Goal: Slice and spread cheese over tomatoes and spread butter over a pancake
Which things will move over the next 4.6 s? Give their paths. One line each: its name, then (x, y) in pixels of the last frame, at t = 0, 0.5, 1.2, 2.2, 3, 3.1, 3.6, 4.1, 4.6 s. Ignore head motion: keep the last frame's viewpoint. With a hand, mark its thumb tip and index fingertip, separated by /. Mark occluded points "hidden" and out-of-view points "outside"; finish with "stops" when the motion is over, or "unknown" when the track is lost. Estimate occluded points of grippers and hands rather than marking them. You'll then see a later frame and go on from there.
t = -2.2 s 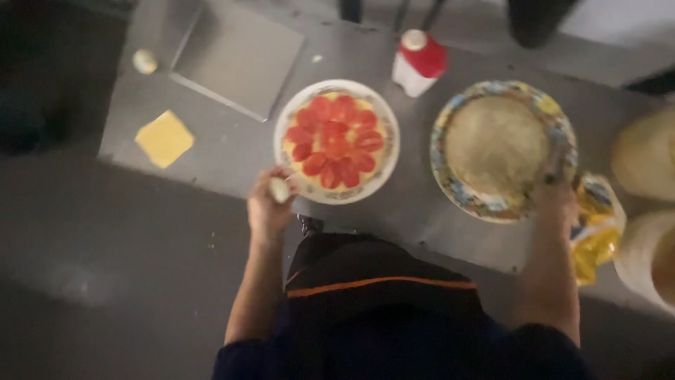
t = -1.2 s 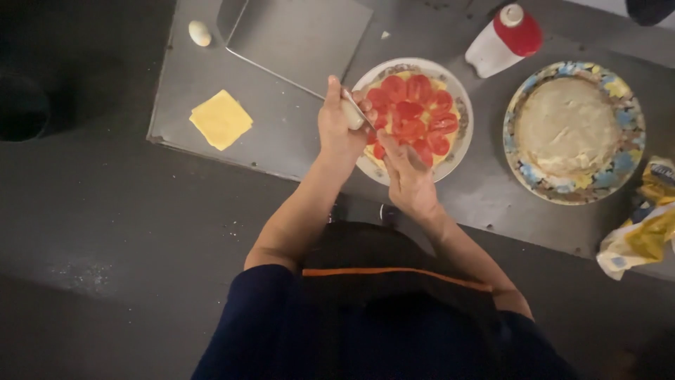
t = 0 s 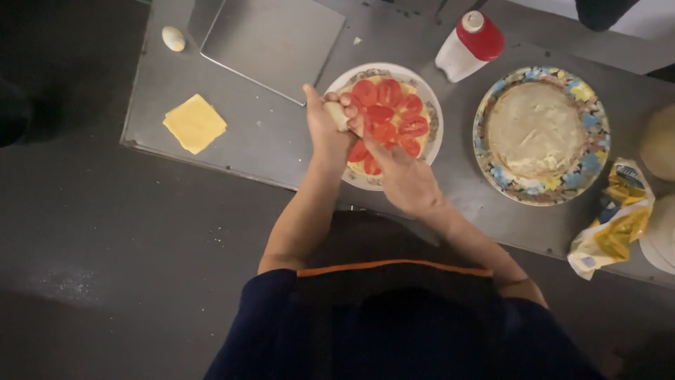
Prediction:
peeled boiled egg: (336, 115) (344, 115) (343, 123) (338, 133) (355, 136) (345, 139) (315, 131) (305, 121) (302, 118)
black-handled knife: (360, 132) (393, 138) (362, 133) (359, 140) (366, 124) (361, 134) (333, 137) (308, 125) (317, 126)
left hand: (304, 86)/(334, 97) (329, 101)/(339, 93) (321, 110)/(340, 105) (308, 122)/(331, 117) (348, 122)/(348, 114) (335, 121)/(337, 112) (300, 121)/(307, 108) (288, 106)/(299, 95) (283, 105)/(296, 95)
right hand: (387, 169)/(364, 137) (411, 165)/(402, 142) (386, 155)/(370, 137) (391, 167)/(364, 143) (383, 147)/(375, 127) (381, 156)/(372, 137) (356, 163)/(346, 145) (331, 150)/(317, 131) (340, 150)/(325, 133)

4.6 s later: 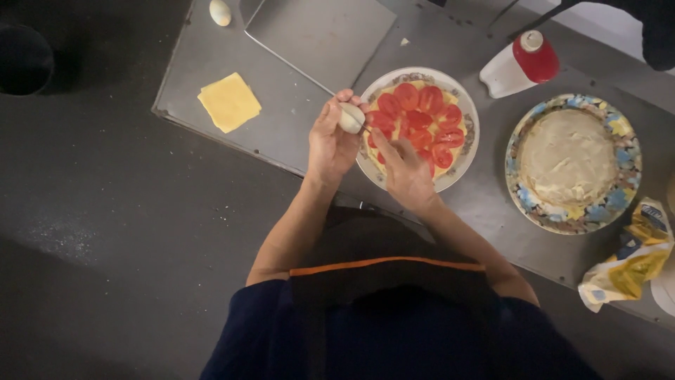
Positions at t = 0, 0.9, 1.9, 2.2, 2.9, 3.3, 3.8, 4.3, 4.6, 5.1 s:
peeled boiled egg: (351, 117) (371, 126) (385, 127) (386, 125) (382, 128) stops
black-handled knife: (366, 128) (387, 136) (406, 118) (400, 106) (398, 137) stops
left hand: (335, 101)/(349, 93) (358, 112)/(369, 102) (374, 118)/(384, 104) (378, 123)/(384, 105) (375, 118)/(375, 104) (374, 119)/(376, 105) (374, 121)/(376, 107) (372, 122)/(376, 109) (371, 121)/(374, 108) (383, 125)/(376, 110)
right hand: (385, 154)/(374, 136) (408, 170)/(389, 137) (392, 152)/(409, 126) (391, 139)/(406, 126) (413, 164)/(407, 143) (414, 166)/(406, 145) (410, 166)/(401, 146) (409, 165)/(400, 145) (410, 164)/(400, 144) (408, 172)/(398, 142)

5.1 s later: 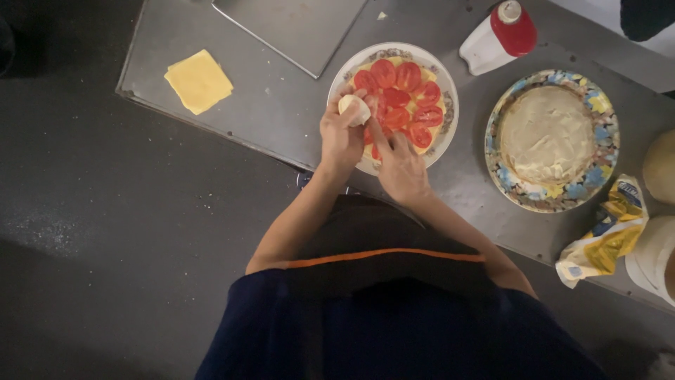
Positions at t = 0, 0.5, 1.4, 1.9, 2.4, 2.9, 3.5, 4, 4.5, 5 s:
peeled boiled egg: (354, 109) (362, 101) (359, 96) (382, 110) (407, 114) (390, 115) (395, 105) (385, 108) stops
black-handled knife: (368, 118) (394, 135) (390, 114) (391, 97) (425, 97) (412, 94) (416, 118) (409, 121) (403, 125) (403, 117)
left hand: (357, 102)/(349, 87) (358, 91)/(359, 81) (359, 87)/(360, 74) (373, 89)/(385, 87) (397, 105)/(397, 91) (389, 106)/(392, 98) (404, 109)/(403, 92) (395, 114)/(394, 97) stops
right hand: (383, 152)/(371, 119) (414, 171)/(402, 146) (398, 143)/(398, 119) (386, 123)/(396, 112) (411, 125)/(415, 126) (417, 127)/(418, 122) (420, 154)/(422, 130) (413, 159)/(417, 134) (405, 158)/(407, 136) (407, 155)/(408, 135)

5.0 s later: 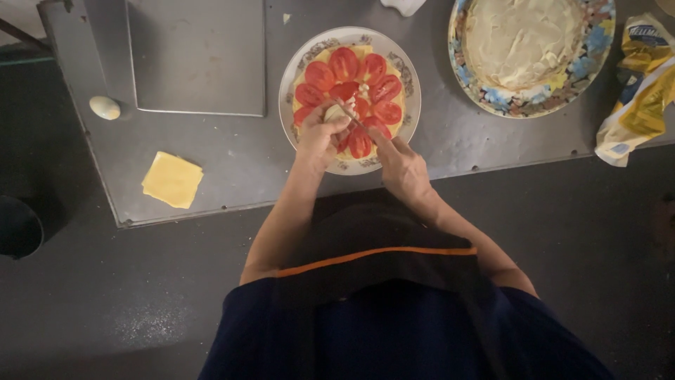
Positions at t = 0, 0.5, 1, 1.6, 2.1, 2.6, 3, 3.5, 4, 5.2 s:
left hand: (353, 119)/(340, 100) (357, 120)/(344, 100) (355, 120)/(343, 104) (357, 118)/(347, 102) (353, 121)/(346, 103) (353, 119)/(345, 102) (338, 98)/(343, 103) (336, 101)/(341, 101) (328, 103)/(338, 99) (328, 103)/(335, 95)

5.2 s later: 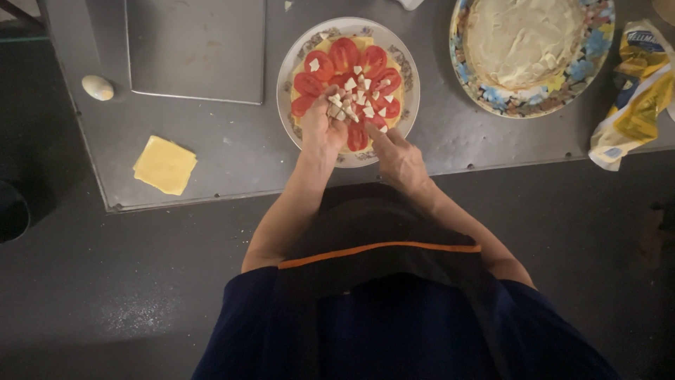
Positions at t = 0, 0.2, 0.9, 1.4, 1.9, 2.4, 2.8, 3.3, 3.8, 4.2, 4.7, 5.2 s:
peeled boiled egg: (339, 108) (340, 106) (338, 106) (339, 106) (339, 107) (341, 102) (341, 105) (332, 104) (340, 94) (350, 102) stops
black-handled knife: (360, 120) (359, 121) (351, 117) (356, 120) (355, 123) (357, 122) (356, 118) (443, 131) (427, 89) stops
left hand: (327, 94)/(334, 86) (323, 96)/(332, 87) (318, 97)/(331, 87) (325, 96)/(333, 88) (311, 104)/(331, 91) (303, 86)/(333, 83) (312, 89)/(338, 91) (318, 88)/(325, 86) (337, 74)/(338, 68) (322, 69)/(324, 61) (316, 96)/(316, 89) (320, 112)/(332, 110)
right hand: (376, 146)/(366, 128) (377, 146)/(366, 129) (375, 142)/(364, 125) (374, 142)/(363, 126) (370, 144)/(359, 129) (376, 144)/(363, 125) (379, 135)/(375, 124) (446, 139)/(446, 127) (366, 98)/(368, 72) (338, 74)/(322, 51) (326, 87)/(322, 85) (336, 67)/(328, 72)

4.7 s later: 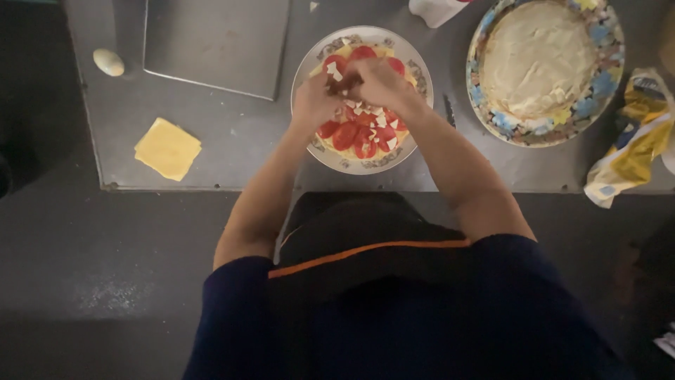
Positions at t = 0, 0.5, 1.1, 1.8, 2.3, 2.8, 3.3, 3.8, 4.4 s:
peeled boiled egg: (366, 114) (366, 114) (366, 114) (366, 114) (345, 107) (368, 100) (373, 95) (373, 94) (364, 100)
left hand: (334, 100)/(335, 93) (335, 116)/(347, 116) (330, 72)/(327, 70) (323, 92)/(329, 89) (333, 121)/(332, 102) (377, 108)/(379, 103) (365, 88)/(364, 74) (357, 72)/(357, 66) (324, 63)/(332, 57)
right hand: (346, 93)/(342, 90) (358, 74)/(350, 78) (365, 71)/(354, 65) (366, 70)/(355, 74) (369, 97)/(360, 97) (386, 101)/(384, 106) (392, 87)/(385, 82) (382, 51)/(389, 58) (367, 59)/(369, 58)

